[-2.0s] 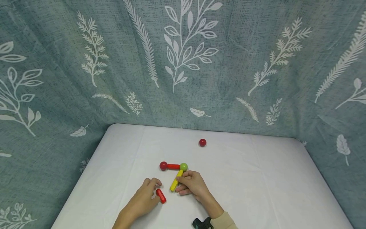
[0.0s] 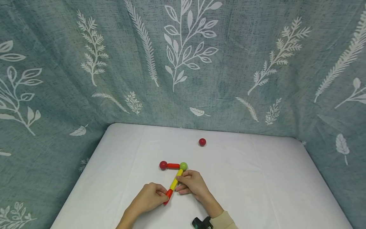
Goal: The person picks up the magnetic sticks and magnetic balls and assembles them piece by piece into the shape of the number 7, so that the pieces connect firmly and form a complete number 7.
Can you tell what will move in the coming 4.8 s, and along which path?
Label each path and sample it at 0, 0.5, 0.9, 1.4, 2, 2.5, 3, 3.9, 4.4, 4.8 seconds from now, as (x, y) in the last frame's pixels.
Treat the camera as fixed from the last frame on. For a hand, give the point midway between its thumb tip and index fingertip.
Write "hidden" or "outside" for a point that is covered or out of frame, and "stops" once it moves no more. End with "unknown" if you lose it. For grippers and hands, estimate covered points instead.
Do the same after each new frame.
red magnetic ball: (202, 142) (202, 142) (202, 142) (202, 142) (202, 142) (200, 141) (190, 145) (160, 190) (159, 208) (161, 209)
left hand: (173, 195) (173, 188) (179, 160) (198, 139) (207, 140) (205, 140) (195, 145) (166, 188) (166, 206) (167, 207)

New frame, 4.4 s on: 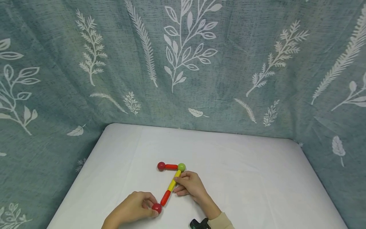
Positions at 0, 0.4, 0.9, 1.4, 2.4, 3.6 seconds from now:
red magnetic stick: (165, 198) (165, 198) (165, 198) (165, 198) (189, 184) (193, 177)
red magnetic ball: (157, 209) (159, 210) (159, 210) (159, 210) (185, 195) (188, 187)
joined magnetic sticks and balls (red, green, yellow): (178, 174) (178, 174) (178, 174) (178, 174) (197, 161) (201, 157)
left hand: (164, 206) (165, 208) (163, 187) (168, 163) (187, 153) (192, 147)
right hand: (180, 175) (180, 175) (180, 175) (180, 176) (199, 163) (204, 159)

